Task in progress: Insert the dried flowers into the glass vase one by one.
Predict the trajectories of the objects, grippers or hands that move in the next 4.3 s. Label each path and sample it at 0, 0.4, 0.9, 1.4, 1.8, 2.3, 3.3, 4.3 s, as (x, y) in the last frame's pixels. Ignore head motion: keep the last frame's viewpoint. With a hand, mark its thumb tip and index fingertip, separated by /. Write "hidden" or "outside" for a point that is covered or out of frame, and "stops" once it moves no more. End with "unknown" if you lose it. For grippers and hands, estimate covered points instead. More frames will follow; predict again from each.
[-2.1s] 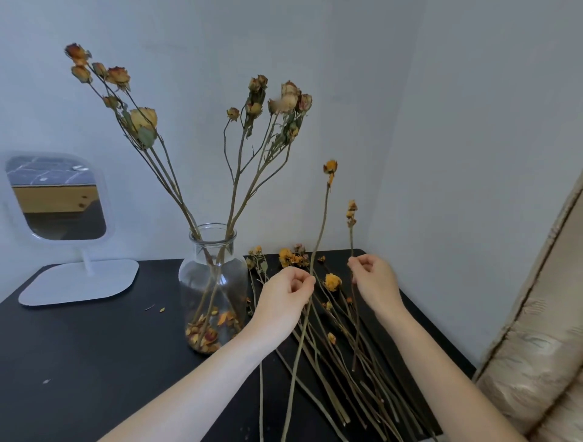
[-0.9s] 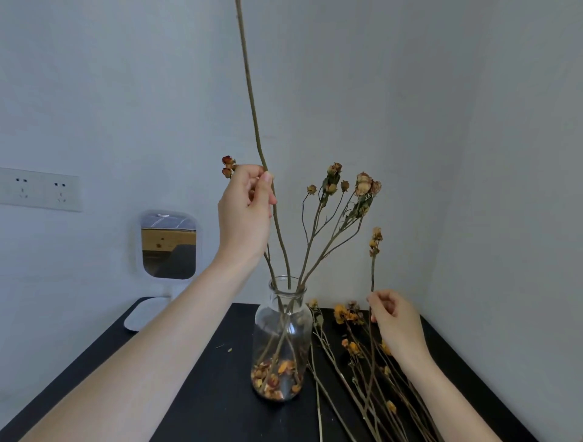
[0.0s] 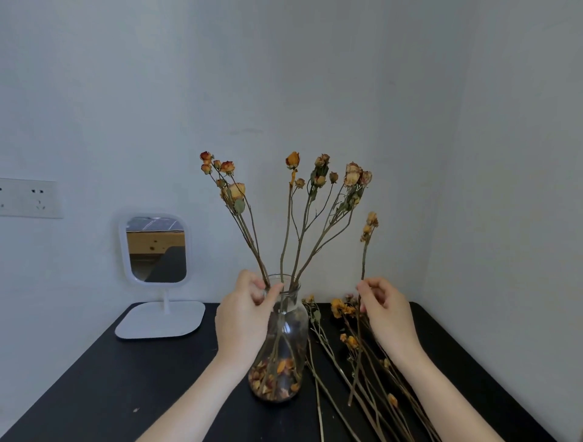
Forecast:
short sprig of small peach dried buds: (360, 301) (366, 233) (360, 216) (301, 262) (292, 280) stops
long-stemmed gray-green dried rose: (316, 387) (316, 387) (316, 387) (316, 387) (316, 387) (316, 387) (324, 419) (323, 394)
dark red dried rosebud stem: (326, 392) (326, 392) (326, 392) (326, 392) (326, 392) (326, 392) (344, 421) (382, 361)
left hand: (282, 282)/(266, 284) (293, 311)/(283, 281) (299, 306)/(285, 288) (304, 306)/(292, 283) (303, 305)/(292, 282) (305, 305)/(288, 283) (328, 401)/(314, 411) (321, 377)/(318, 394)
right hand: (358, 283)/(353, 282) (357, 237)/(350, 241) (346, 222)/(339, 226) (291, 270)/(294, 277) (289, 272)/(293, 279) (298, 288)/(298, 279) (326, 399)/(333, 401) (379, 336)/(378, 346)

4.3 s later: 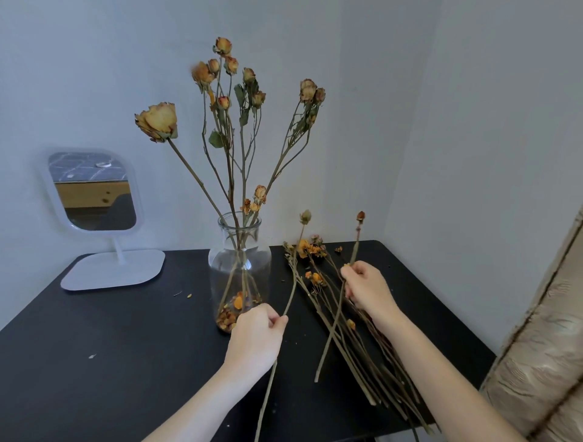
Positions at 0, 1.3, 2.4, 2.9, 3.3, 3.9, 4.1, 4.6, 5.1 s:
long-stemmed gray-green dried rose: (282, 324) (13, 75) (202, 184) (208, 175) stops
dark red dried rosebud stem: (343, 292) (314, 273) (301, 271) (352, 153) (299, 167) (275, 189) (265, 197) (255, 208) (259, 210)
left hand: (283, 309)/(280, 325) (97, 125)/(120, 132) (213, 185)/(223, 182) (254, 247)/(246, 221) (256, 244)/(241, 219) (255, 244)/(238, 219) (255, 242)/(241, 218) (249, 243)/(248, 222) (276, 322)/(275, 319)
right hand: (340, 269)/(339, 279) (311, 256)/(311, 263) (300, 251)/(299, 256) (345, 156)/(342, 155) (289, 172)/(287, 175) (280, 177)/(274, 180) (264, 192)/(261, 196) (253, 206)/(253, 203) (333, 265)/(332, 263)

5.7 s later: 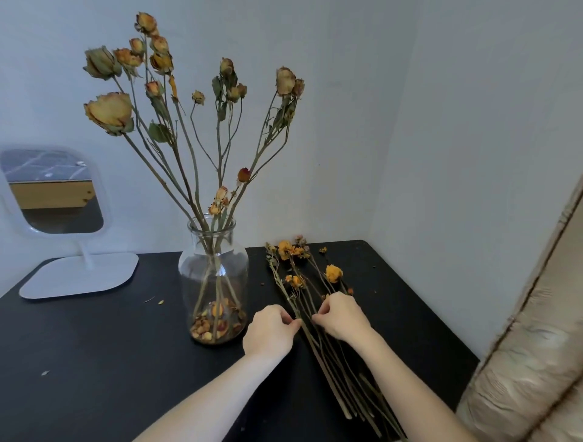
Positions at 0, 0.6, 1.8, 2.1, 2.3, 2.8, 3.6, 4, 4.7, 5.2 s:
clear glass vase: (214, 284) (214, 284) (214, 284) (214, 284) (214, 284) (214, 284) (214, 284) (214, 284) (201, 286) (194, 285)
red-orange dried rose on forked stem: (302, 321) (302, 321) (310, 288) (261, 273) (132, 211) (115, 129) (221, 196) (166, 210) stops
large yellow dried rose on long stem: (326, 310) (341, 300) (348, 281) (339, 258) (320, 253) (311, 248) (308, 251) (305, 236) (304, 218) (319, 157)
left hand: (301, 313)/(292, 318) (302, 313)/(295, 328) (316, 282)/(320, 284) (271, 282)/(279, 280) (170, 237)/(186, 231) (170, 168)/(178, 167) (225, 204)/(226, 198) (220, 261)/(191, 242) (221, 241)/(191, 218) (216, 240)/(184, 217)
right hand: (311, 313)/(315, 316) (328, 283)/(328, 287) (339, 260)/(337, 261) (334, 241)/(331, 244) (315, 238)/(311, 242) (305, 234)/(304, 233) (301, 237)/(299, 239) (299, 219)/(298, 220) (298, 213)/(295, 212) (308, 167)/(299, 170)

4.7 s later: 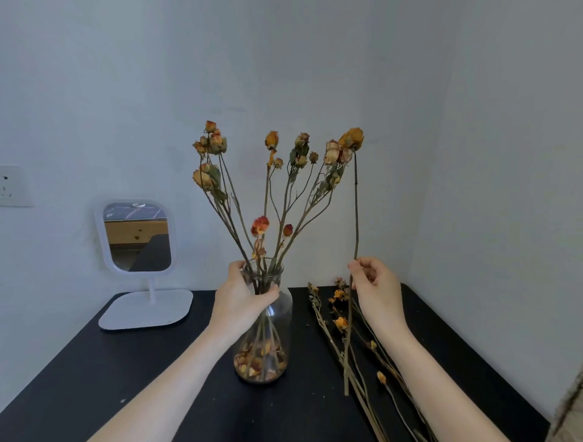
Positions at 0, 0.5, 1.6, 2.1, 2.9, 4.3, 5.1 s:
clear glass vase: (263, 325) (257, 324) (251, 324) (250, 325) (254, 321) stops
red-orange dried rose on forked stem: (259, 260) (259, 260) (259, 260) (259, 260) (215, 248) (230, 249) (230, 249)
large yellow dried rose on long stem: (354, 264) (370, 211) (285, 224) (277, 228) stops
leafy dried branch with pale blooms: (344, 365) (344, 365) (344, 365) (344, 365) (344, 365) (349, 371) (321, 341)
yellow dried rose on short curved stem: (360, 376) (360, 376) (360, 376) (360, 376) (360, 376) (362, 380) (379, 355)
left hand: (279, 283)/(253, 262) (276, 282)/(248, 261) (269, 292)/(253, 266) (269, 292)/(254, 266) (215, 236)/(214, 229) (348, 351)/(338, 361) (322, 334)/(324, 344)
right hand: (350, 260)/(347, 258) (361, 220)/(354, 223) (274, 242)/(270, 248) (277, 225)/(266, 222) (338, 319)/(333, 312) (354, 358)/(357, 361) (365, 334)/(367, 346)

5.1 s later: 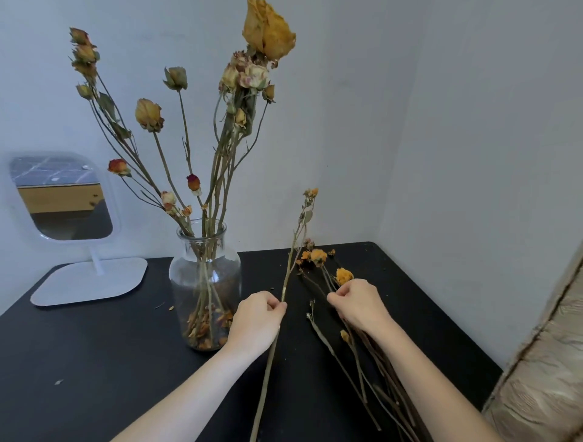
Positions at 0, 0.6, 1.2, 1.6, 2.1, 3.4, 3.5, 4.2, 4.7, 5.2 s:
clear glass vase: (206, 288) (206, 288) (206, 288) (206, 288) (206, 288) (206, 288) (206, 288) (191, 303) stops
leafy dried branch with pale blooms: (281, 305) (243, 198) outside (92, 37) (109, 55) (148, 198) stops
yellow dried rose on short curved stem: (343, 314) (323, 276) (304, 269) (304, 274) (299, 279) (296, 269) (300, 242) (323, 156) (244, 168) (198, 215)
left hand: (284, 297)/(285, 308) (220, 299)/(227, 305) (92, 104)/(107, 114) (149, 149)/(150, 156) (147, 136)/(151, 149) (169, 249)/(154, 253) (191, 263)/(175, 251) (212, 266)/(198, 237) (210, 260)/(184, 230) (213, 259)/(187, 223)
right hand: (329, 294)/(331, 307) (319, 248)/(319, 250) (300, 244)/(302, 246) (300, 250)/(302, 255) (295, 254)/(297, 258) (296, 246)/(295, 247) (299, 230)/(299, 228) (317, 165)/(309, 163) (242, 175)/(232, 178) (195, 215)/(193, 211)

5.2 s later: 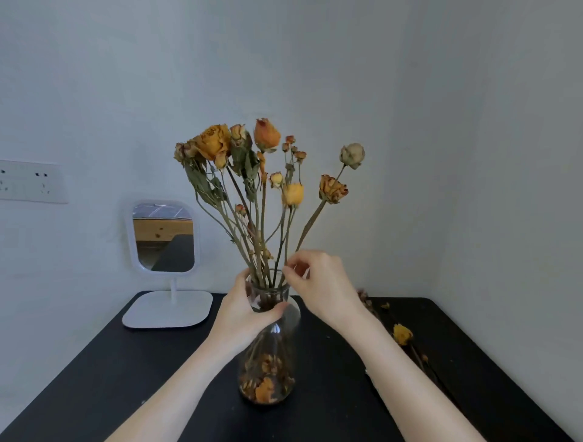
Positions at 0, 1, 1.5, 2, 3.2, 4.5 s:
yellow dried rose on short curved stem: (285, 264) (268, 292) stops
short dried stem with tiny green bud: (399, 418) (399, 418) (399, 418) (395, 425) (232, 211) hidden
small yellow dried bud on thin stem: outside outside outside outside (356, 371) (349, 343)
left hand: (290, 304)/(266, 268) (261, 328)/(240, 308) (387, 386)/(374, 394) (374, 386)/(366, 398) (231, 204)/(236, 208) (263, 312)/(245, 305)
right hand: (282, 264)/(279, 260) (355, 307)/(354, 309) (429, 382)/(430, 382) (413, 425)/(423, 420) (350, 309)/(346, 316) (357, 295)/(353, 298)

